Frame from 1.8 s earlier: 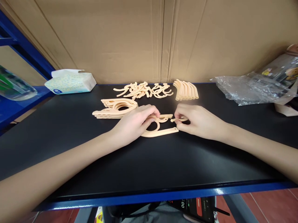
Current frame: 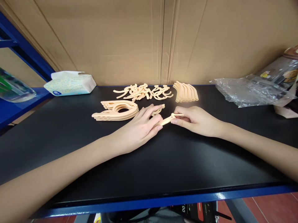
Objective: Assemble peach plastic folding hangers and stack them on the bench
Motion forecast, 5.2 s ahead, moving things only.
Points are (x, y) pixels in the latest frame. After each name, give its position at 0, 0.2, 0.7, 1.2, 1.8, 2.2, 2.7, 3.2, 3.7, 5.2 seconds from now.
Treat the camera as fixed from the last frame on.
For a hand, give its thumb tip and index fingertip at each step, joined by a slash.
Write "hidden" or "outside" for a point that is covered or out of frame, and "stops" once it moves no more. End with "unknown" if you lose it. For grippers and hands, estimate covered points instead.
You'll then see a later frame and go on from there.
peach plastic folding hanger: (160, 119) (160, 119) (160, 120) (161, 121) (161, 122) (161, 122) (161, 123) (162, 124) (163, 124) (156, 129)
small curved peach hanger link: (179, 115) (181, 115) (180, 116) (180, 118) (179, 121) (179, 121) (181, 123) (182, 124) (183, 124) (172, 123)
left hand: (161, 127)/(160, 129) (161, 126)/(159, 128) (162, 126)/(159, 129) (161, 128)/(160, 131) (161, 129)/(163, 129) (160, 129)/(161, 131) (162, 129)/(162, 132) (162, 131)/(162, 133) (163, 131)/(162, 134) (158, 122)/(157, 121)
right hand: (171, 121)/(181, 122) (171, 121)/(184, 123) (171, 122)/(185, 122) (171, 123)/(184, 124) (173, 123)/(183, 126) (173, 124)/(182, 124) (173, 124)/(183, 125) (173, 126)/(187, 127) (174, 126)/(188, 127) (181, 136)/(177, 140)

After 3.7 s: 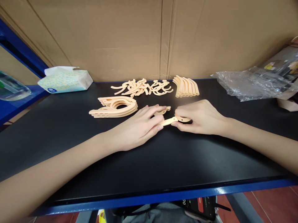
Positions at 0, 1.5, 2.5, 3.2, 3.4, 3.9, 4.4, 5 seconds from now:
peach plastic folding hanger: (162, 120) (155, 125) (154, 126) (155, 126) (155, 127) (156, 126) (157, 125) (159, 124)
small curved peach hanger link: (183, 119) (172, 119) (166, 122) (164, 132) (163, 132) (163, 128) (162, 125) (165, 121)
left hand: (162, 127)/(162, 130) (157, 118)/(156, 117) (153, 118)/(154, 112) (154, 118)/(154, 114) (154, 118)/(155, 114) (157, 121)/(156, 119) (160, 123)/(159, 121) (148, 115)/(160, 119)
right hand: (174, 122)/(188, 122) (181, 131)/(177, 136) (170, 142)/(170, 131) (173, 138)/(166, 140) (173, 137)/(166, 141) (174, 132)/(171, 136) (175, 127)/(172, 131) (176, 113)/(178, 115)

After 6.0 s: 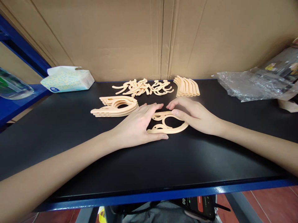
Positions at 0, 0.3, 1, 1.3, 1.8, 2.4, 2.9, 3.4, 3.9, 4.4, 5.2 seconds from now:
peach plastic folding hanger: (168, 123) (163, 118) (165, 117) (165, 117) (152, 101) (116, 97) (116, 100) stops
left hand: (167, 137)/(164, 107) (162, 129)/(165, 102) (162, 130)/(166, 103) (161, 129)/(166, 103) (151, 113)/(152, 88) (113, 101)/(115, 85) (112, 104)/(114, 89) (114, 105)/(116, 92) (114, 106)/(117, 91) (113, 110)/(117, 91) (111, 111)/(115, 90)
right hand: (172, 112)/(172, 112) (172, 107)/(174, 109) (174, 110)/(179, 117) (173, 111)/(178, 117) (192, 86)/(173, 111) (185, 90)/(173, 115) (183, 92)/(173, 117) (182, 94)/(173, 117) (179, 96)/(173, 117) stops

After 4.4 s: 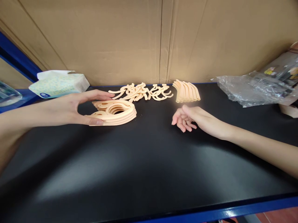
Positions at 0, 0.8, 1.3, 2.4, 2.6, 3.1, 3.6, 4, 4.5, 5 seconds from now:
left hand: (108, 120)/(113, 97) (107, 121)/(111, 96) (110, 120)/(113, 97) (135, 116)/(139, 97) (162, 138)/(168, 122) (170, 133)/(168, 117) (168, 135)/(167, 117) (167, 136)/(167, 117) unknown
right hand: (180, 105)/(175, 126) (180, 105)/(175, 126) (180, 105)/(175, 126) (177, 110)/(175, 127) (173, 119)/(174, 128) (172, 119)/(174, 126) (178, 117)/(178, 122) (202, 85)/(202, 82) (197, 93)/(196, 91) (199, 94)/(199, 90)

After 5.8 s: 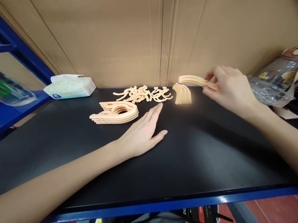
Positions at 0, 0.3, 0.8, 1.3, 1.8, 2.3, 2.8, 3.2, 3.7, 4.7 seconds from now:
pair of long peach hanger arms: (197, 81) (172, 120) (171, 126) (171, 128) (172, 131) (171, 131) (172, 130) (173, 130) (170, 128) (170, 128)
left hand: (166, 130)/(162, 105) (166, 129)/(162, 109) (162, 129)/(161, 129) (161, 131)/(160, 130) (163, 135)/(161, 131) (166, 136)/(160, 132) (171, 133)/(166, 125) (171, 130)/(166, 124) stops
right hand: (205, 87)/(205, 82) (182, 122)/(180, 123) (181, 129)/(178, 128) (180, 132)/(177, 131) (181, 135)/(169, 129) (180, 135)/(170, 131) (177, 138)/(169, 132) (175, 120)/(172, 117) (174, 119)/(171, 117) (154, 93)/(155, 97)

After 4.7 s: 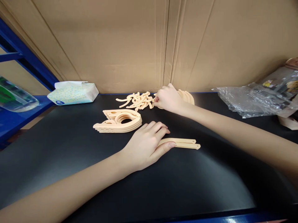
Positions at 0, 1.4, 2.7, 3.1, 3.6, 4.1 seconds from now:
peach plastic hanger hook: (157, 102) (179, 127) stops
small curved peach hanger link: hidden hidden hidden (135, 100) (137, 100) (159, 102)
small curved peach hanger link: hidden hidden hidden hidden (144, 96) (168, 91)
left hand: (176, 142)/(170, 136) (175, 142)/(171, 135) (138, 107)/(133, 107) (139, 107)/(135, 109) (140, 105)/(136, 107) (154, 107)/(150, 108)
right hand: (158, 100)/(158, 104) (186, 134)/(185, 133) (190, 125)/(194, 135) (189, 126)/(192, 135) (189, 125)/(187, 133) (193, 118)/(190, 126)

